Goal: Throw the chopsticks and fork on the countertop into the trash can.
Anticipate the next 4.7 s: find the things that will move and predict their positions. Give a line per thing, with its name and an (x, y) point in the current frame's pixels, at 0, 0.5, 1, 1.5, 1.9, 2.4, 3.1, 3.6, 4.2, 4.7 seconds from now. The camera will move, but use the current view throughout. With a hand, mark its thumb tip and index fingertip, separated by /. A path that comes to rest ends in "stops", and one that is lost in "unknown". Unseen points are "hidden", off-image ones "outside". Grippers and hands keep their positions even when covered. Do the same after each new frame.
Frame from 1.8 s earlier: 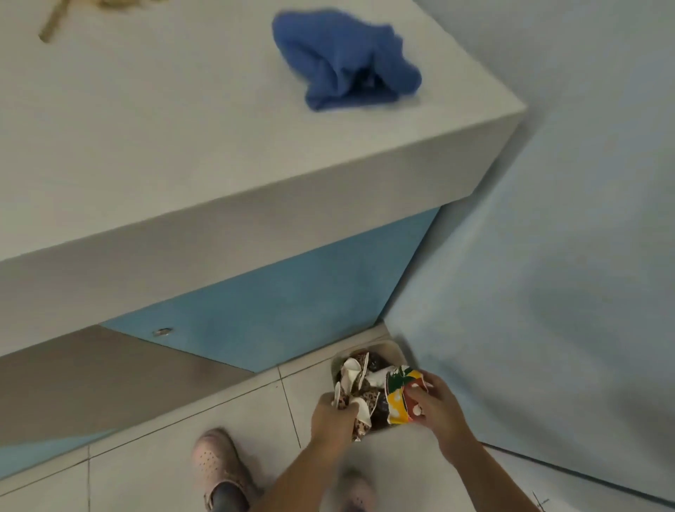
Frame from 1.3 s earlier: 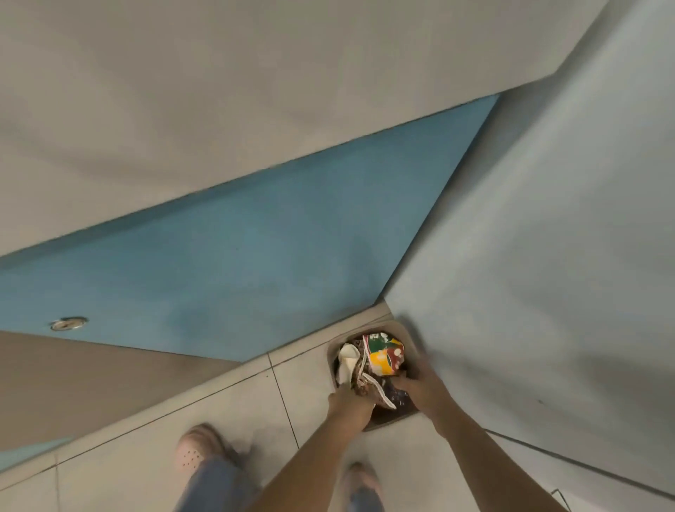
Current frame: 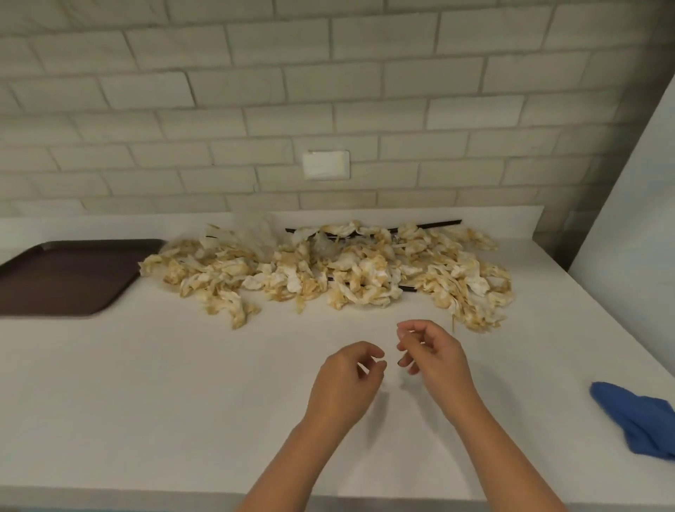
flattened white paper cup: hidden hidden hidden hidden hidden (192, 213) (194, 263) (189, 247) (236, 246) (232, 229)
left hand: (383, 359)/(387, 352) (313, 303)/(315, 301) (232, 275)/(238, 272) (198, 242)/(196, 232) (219, 238)/(210, 232) (197, 216)/(189, 215) (196, 264)/(192, 258) (191, 248)/(184, 246) (235, 243)/(230, 237) (232, 227)/(225, 222)
right hand: (401, 333)/(397, 329) (331, 285)/(328, 282) (278, 265)/(275, 264) (252, 274)/(253, 269) (255, 272)/(254, 267) (204, 255)/(209, 244) (234, 262)/(242, 255) (250, 241)/(273, 234) (242, 258)/(255, 256) (329, 273)/(345, 264)

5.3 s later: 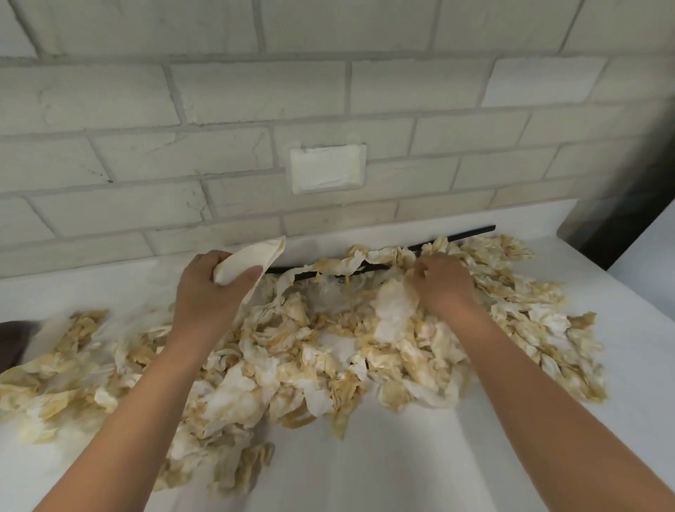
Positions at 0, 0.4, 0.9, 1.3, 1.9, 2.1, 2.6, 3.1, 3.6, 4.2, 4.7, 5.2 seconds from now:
flattened white paper cup: (249, 264) (263, 267) (284, 268) (285, 275) (197, 293) (200, 299) (200, 319) (209, 321) (222, 322) (223, 325) (206, 318) (207, 324)
bunch of black chopsticks: (454, 238) (454, 238) (454, 238) (476, 255) (444, 222) (396, 242) (354, 268) (381, 265) (464, 246) (386, 274) (313, 265) (321, 256)
left hand: (256, 263)/(243, 260) (272, 265)/(258, 262) (294, 266)/(281, 264) (294, 273)/(283, 269) (214, 285)/(194, 296) (217, 294)/(200, 303) (217, 312)/(203, 317) (225, 315)/(211, 319) (238, 316)/(225, 319) (240, 321)/(225, 323) (220, 311)/(206, 314) (222, 317)/(207, 317)
right hand: (418, 268)/(417, 266) (429, 293)/(414, 290) (455, 245)/(448, 245) (457, 256)/(437, 255) (451, 226)/(458, 226) (408, 244)/(403, 250) (342, 271)/(331, 261) (369, 274)/(379, 265) (447, 285)/(448, 267) (389, 293)/(375, 289) (303, 265)/(297, 269) (293, 268)/(303, 256)

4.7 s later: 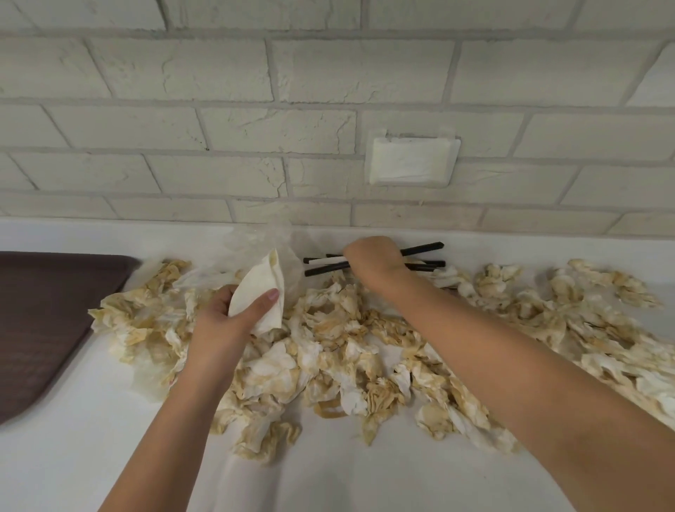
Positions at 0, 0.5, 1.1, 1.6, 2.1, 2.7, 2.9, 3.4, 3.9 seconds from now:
flattened white paper cup: (259, 292) (260, 299) (239, 317) (368, 384) (449, 435) (522, 385) (528, 362) (359, 271) hidden
bunch of black chopsticks: (374, 261) (383, 254) (453, 225) (669, 324) (566, 395) outside outside (544, 317) (541, 294)
single black chopstick: (542, 396) (542, 396) (542, 396) (542, 396) (526, 371) (507, 344) (494, 309) (343, 286) (399, 269)
left hand: (273, 288)/(261, 289) (274, 295)/(261, 291) (253, 308)/(247, 302) (390, 389)/(384, 367) (459, 419)/(472, 419) (558, 391)/(549, 365) (569, 374)/(545, 349) (379, 280)/(365, 275) (398, 276)/(397, 272)
right hand: (364, 259)/(357, 262) (352, 261)/(365, 251) (432, 217)/(439, 234) (632, 307)/(636, 332) (546, 399)/(553, 375) (602, 370)/(627, 373) (595, 330)/(603, 330) (508, 298)/(505, 309) (510, 282)/(506, 289)

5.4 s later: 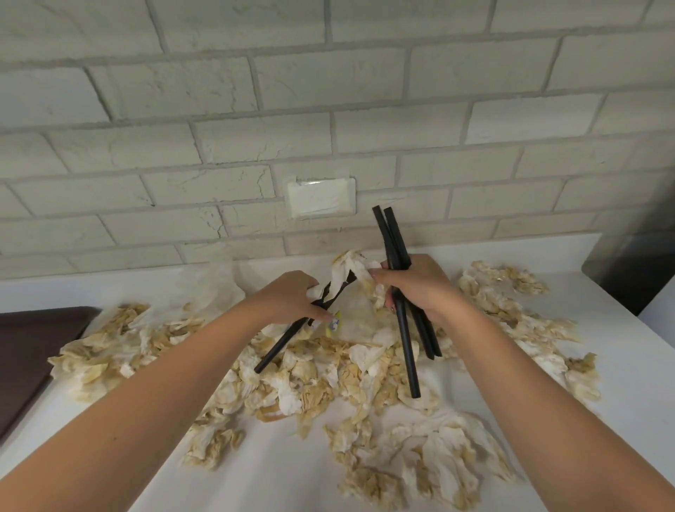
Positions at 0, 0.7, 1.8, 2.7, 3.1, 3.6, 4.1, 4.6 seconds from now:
flattened white paper cup: (314, 295) (287, 311) (207, 322) (315, 407) (385, 454) outside outside outside
bunch of black chopsticks: (404, 290) (475, 278) (423, 323) (540, 392) (635, 489) outside outside outside
single black chopstick: (298, 325) (282, 321) (218, 307) (332, 396) (400, 437) outside outside outside
black plastic fork: (335, 295) (312, 307) (215, 275) (331, 354) (403, 388) outside outside outside
left hand: (335, 316)/(319, 298) (315, 313)/(305, 288) (218, 284)/(230, 270) (333, 360)/(339, 354) (411, 392)/(411, 381) outside outside outside
right hand: (367, 270)/(378, 272) (466, 248)/(462, 253) (410, 311)/(413, 316) (509, 344)/(498, 343) (611, 409)/(583, 409) outside outside outside

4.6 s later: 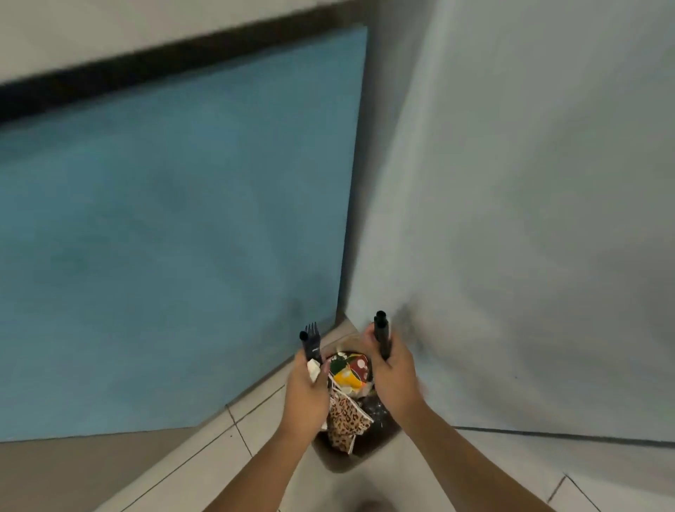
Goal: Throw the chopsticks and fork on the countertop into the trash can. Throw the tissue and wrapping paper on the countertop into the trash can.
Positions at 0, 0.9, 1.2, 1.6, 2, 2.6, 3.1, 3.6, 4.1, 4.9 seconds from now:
flattened white paper cup: (315, 372) (345, 401) (344, 404) (342, 405) (332, 413) stops
bunch of black chopsticks: (382, 333) (361, 374) (361, 377) (360, 387) (348, 381) stops
single black chopstick: (308, 346) (325, 370) (322, 378) (316, 382) stops
left hand: (328, 358)/(323, 338) (352, 407)/(342, 383) (345, 410)/(337, 380) (333, 420)/(334, 397) (310, 417)/(311, 391) unknown
right hand: (359, 336)/(360, 343) (358, 391)/(365, 371) (357, 396)/(359, 392) (355, 404)/(367, 392) (346, 402)/(363, 403) unknown

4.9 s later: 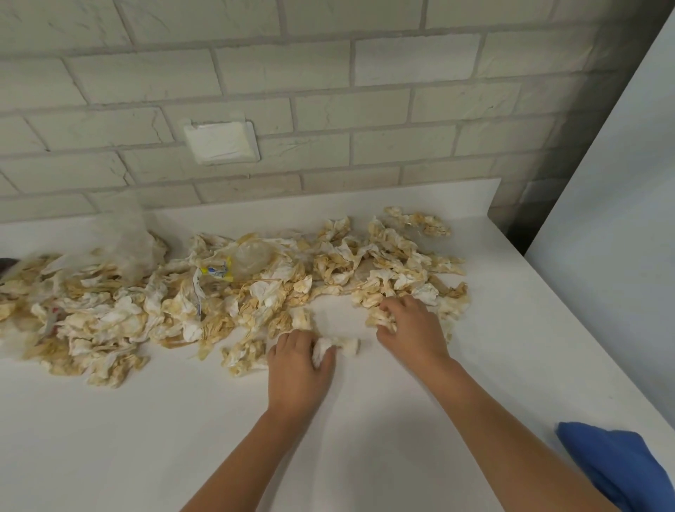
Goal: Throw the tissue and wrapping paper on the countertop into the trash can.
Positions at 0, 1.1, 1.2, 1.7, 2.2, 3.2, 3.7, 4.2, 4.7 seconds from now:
wad of stained tissue: (316, 345) (263, 345) (256, 327) (245, 315) (317, 375) (311, 380) (313, 378) outside outside
wad of stained tissue: (395, 315) (419, 342) (411, 352) (397, 350) (387, 375) (394, 357) (466, 385) outside outside
left hand: (331, 349)/(320, 346) (271, 350)/(253, 320) (260, 331)/(245, 308) (259, 312)/(239, 286) (316, 373)/(316, 335) (318, 387)/(302, 367) (333, 372)/(327, 371) outside outside
right hand: (380, 323)/(382, 303) (413, 350)/(407, 329) (401, 370)/(394, 348) (386, 356)/(377, 342) (390, 369)/(382, 351) (377, 370)/(379, 346) (477, 368)/(469, 365) outside outside

